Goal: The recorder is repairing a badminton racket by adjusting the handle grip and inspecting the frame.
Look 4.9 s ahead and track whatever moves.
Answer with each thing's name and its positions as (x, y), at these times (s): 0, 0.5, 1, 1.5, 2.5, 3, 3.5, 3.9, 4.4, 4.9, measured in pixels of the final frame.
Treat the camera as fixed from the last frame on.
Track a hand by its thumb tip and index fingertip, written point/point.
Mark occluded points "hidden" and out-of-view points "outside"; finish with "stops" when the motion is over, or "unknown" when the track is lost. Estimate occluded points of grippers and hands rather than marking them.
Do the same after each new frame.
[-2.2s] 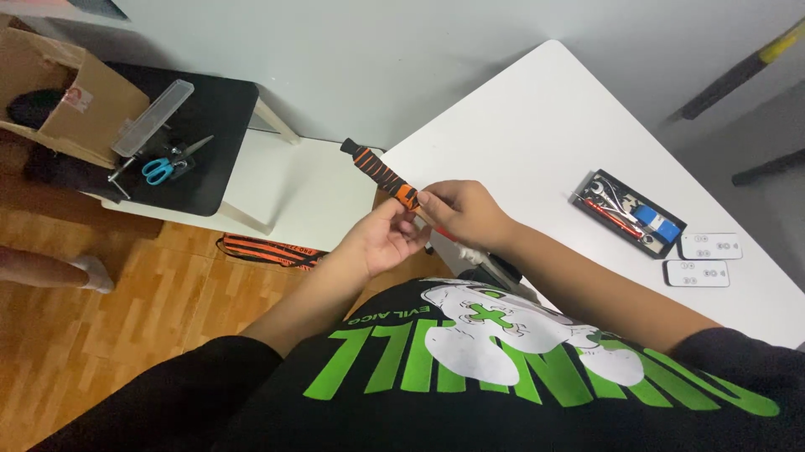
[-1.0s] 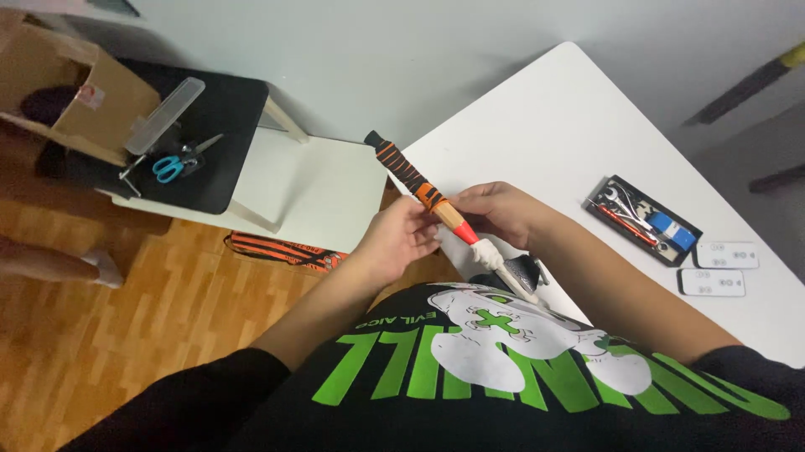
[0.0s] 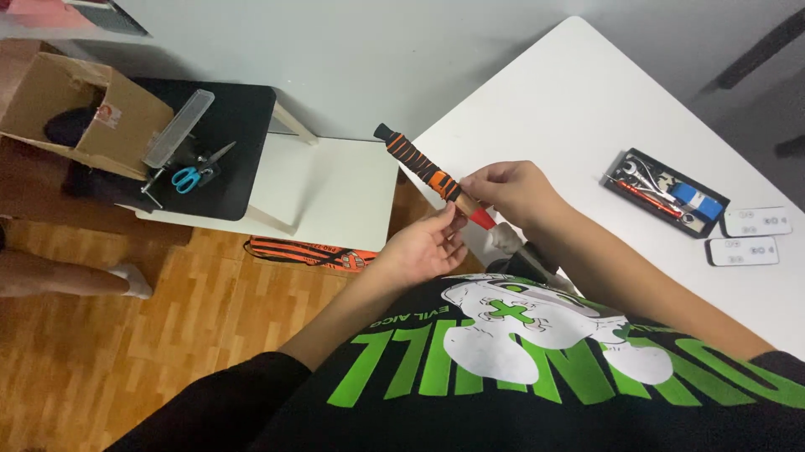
red and white badminton racket: (484, 221) (479, 223) (475, 227) (455, 205) (454, 203) (456, 201) (456, 201) (529, 255) (528, 263) (530, 262)
left hand: (447, 207)/(455, 214) (441, 208)/(445, 215) (442, 210)/(444, 217) (453, 222)/(454, 228) (447, 209)/(451, 218) (452, 211)/(442, 221) (449, 212)/(440, 221) (447, 214)/(443, 223) (446, 215)/(453, 227) (446, 216)/(453, 225)
right hand: (467, 183)/(466, 192) (459, 199)/(458, 195) (460, 200)/(464, 197) (462, 207)/(460, 200) (464, 203)/(467, 216) (464, 203)/(468, 217) (462, 202)/(468, 216) (529, 172)/(517, 170) (625, 193)/(631, 184) (623, 195)/(630, 189)

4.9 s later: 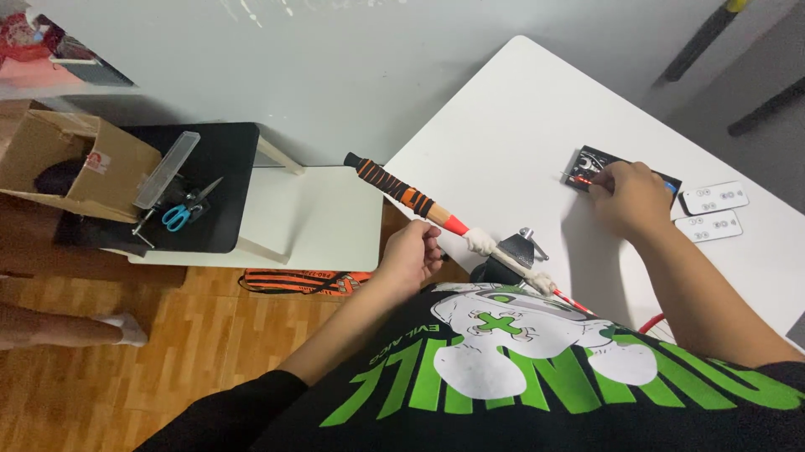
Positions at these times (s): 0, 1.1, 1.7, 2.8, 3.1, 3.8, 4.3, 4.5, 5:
red and white badminton racket: (512, 264) (517, 267) (531, 272) (565, 285) (549, 279) (565, 288) (562, 284) (551, 274) (544, 274)
red-handled screwdriver: (585, 181) (610, 181) (623, 180) (591, 275) (562, 277) (586, 272) (572, 270) (562, 267) (563, 269)
left hand: (427, 226)/(435, 235) (456, 207)/(463, 220) (502, 239)/(497, 239) (548, 271)/(543, 266) (547, 271)/(541, 265) (548, 269)/(542, 264) (547, 265)/(540, 261) (547, 264)/(542, 259) (538, 270)/(533, 261)
right hand: (594, 192)/(601, 186) (596, 197)/(605, 184) (594, 186)/(603, 177) (589, 281)/(586, 283) (558, 284)/(556, 283) (580, 276)/(582, 280) (569, 275)/(572, 281) (554, 276)/(563, 278) (560, 280)/(570, 271)

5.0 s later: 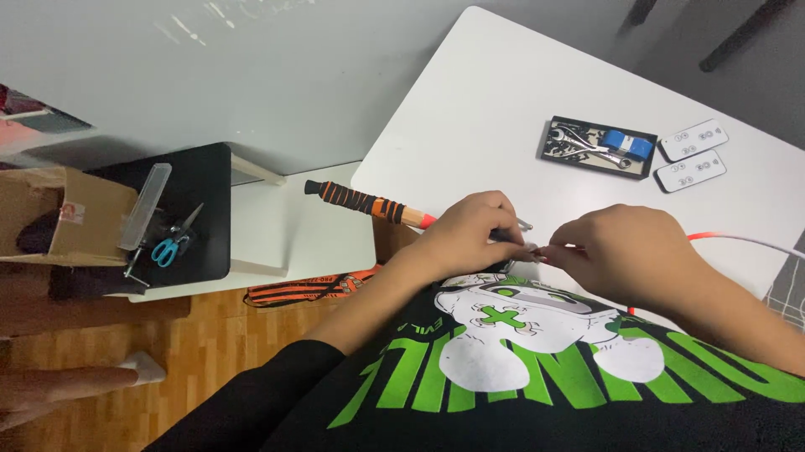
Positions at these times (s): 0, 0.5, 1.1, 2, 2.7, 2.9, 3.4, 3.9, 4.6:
red and white badminton racket: (528, 257) (506, 253) (507, 252) (511, 251) (521, 247) (546, 242) (642, 244) (630, 232) (631, 227)
red-handled screwdriver: (540, 252) hidden hidden hidden hidden (590, 245) (680, 262) (682, 265) (691, 259)
left hand: (521, 254)/(516, 246) (524, 265)/(520, 253) (522, 273)/(514, 260) (514, 263)/(514, 257) (522, 254)/(521, 242) (532, 247)/(524, 237) (656, 249)/(637, 244) (650, 243)/(629, 237) (652, 233)/(630, 234)
right hand: (543, 261)/(554, 251) (550, 259)/(518, 244) (538, 260)/(547, 256) (533, 271)/(550, 269) (538, 259)/(536, 254) (591, 256)/(580, 248) (672, 276)/(660, 259) (689, 275)/(674, 262) (684, 274)/(674, 252)

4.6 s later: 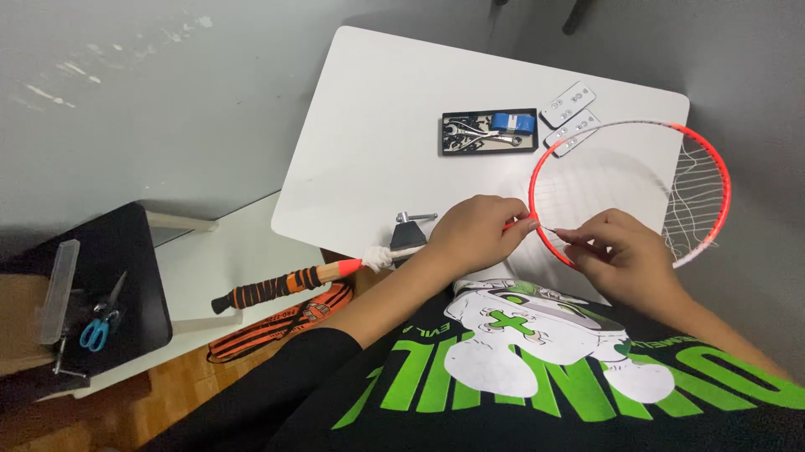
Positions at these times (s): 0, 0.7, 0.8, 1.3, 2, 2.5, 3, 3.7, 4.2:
red and white badminton racket: (518, 222) (533, 211) (531, 211) (528, 209) (522, 212) (513, 211) (508, 210) stops
red-handled screwdriver: (575, 239) (574, 231) (573, 232) (568, 222) (564, 219) (558, 215) (558, 214) (548, 214) (546, 214)
left hand: (534, 225)/(520, 228) (549, 219)/(516, 230) (545, 221)/(512, 236) (544, 214)/(513, 227) (541, 210)/(515, 220) (534, 209)/(510, 222) (532, 208)/(505, 220) (527, 210)/(500, 222) (527, 211)/(501, 225)
right hand: (573, 253)/(560, 235) (574, 241)/(563, 229) (574, 236)/(565, 226) (570, 228)/(563, 222) (563, 221)/(561, 215) (555, 214)/(553, 213) (549, 218)/(549, 211) (542, 211)/(544, 212) (543, 212)/(544, 213)

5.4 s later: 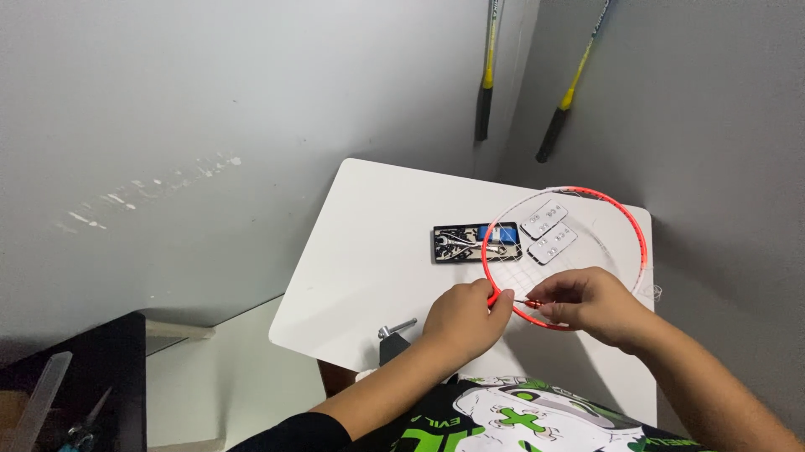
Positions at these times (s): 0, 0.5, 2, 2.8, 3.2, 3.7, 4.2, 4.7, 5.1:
red and white badminton racket: (493, 298) (492, 298) (490, 298) (486, 284) (480, 284) (480, 285) (485, 297) stops
red-handled screwdriver: (536, 304) (537, 306) (527, 298) (514, 284) (503, 277) (506, 274) (511, 267) (504, 269) (501, 268)
left hand: (510, 293)/(489, 307) (507, 295)/(488, 312) (506, 294)/(488, 314) (495, 284)/(483, 300) (489, 285)/(479, 291) (490, 287)/(480, 293) (498, 293)/(486, 296) stops
right hand: (540, 308)/(533, 301) (540, 318)/(530, 304) (525, 308)/(525, 304) (512, 294)/(509, 284) (504, 289)/(499, 278) (508, 285)/(504, 278) (511, 279)/(502, 275) (507, 271)/(501, 274) (504, 274)/(498, 274)

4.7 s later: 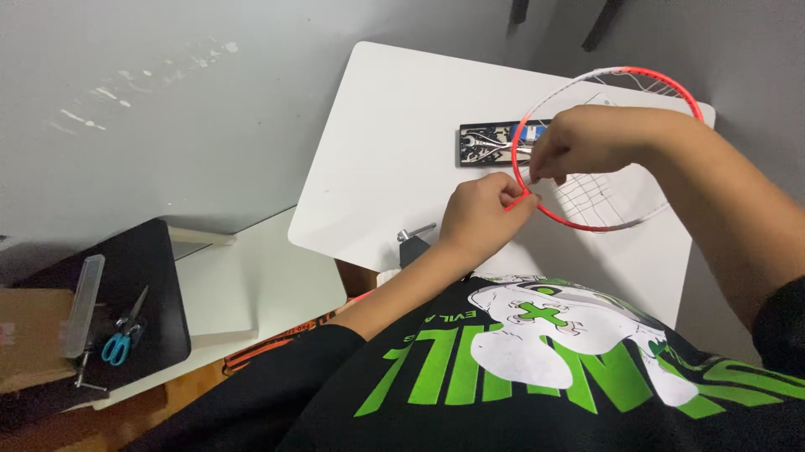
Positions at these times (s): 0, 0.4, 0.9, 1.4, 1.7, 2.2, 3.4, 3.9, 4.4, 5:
red-handled screwdriver: (541, 171) (539, 170) (528, 142) (553, 132) (561, 133) (556, 136) (551, 133) (575, 134) (581, 245) (560, 250)
left hand: (534, 199)/(518, 199) (532, 202)/(516, 199) (503, 177)/(498, 183) (530, 192)/(522, 191) (532, 200)/(520, 192) (530, 202)/(521, 199) (528, 183)/(511, 199) (524, 183)/(509, 199) (520, 173)/(525, 198) (522, 179)/(516, 204)
right hand: (545, 173)/(538, 178) (542, 175)/(533, 177) (520, 166)/(514, 152) (546, 130)/(534, 155) (554, 128)/(543, 159) (542, 136)/(534, 164) (526, 144)/(540, 164) (549, 149)/(541, 152) (564, 239)/(557, 222) (547, 252)/(541, 231)

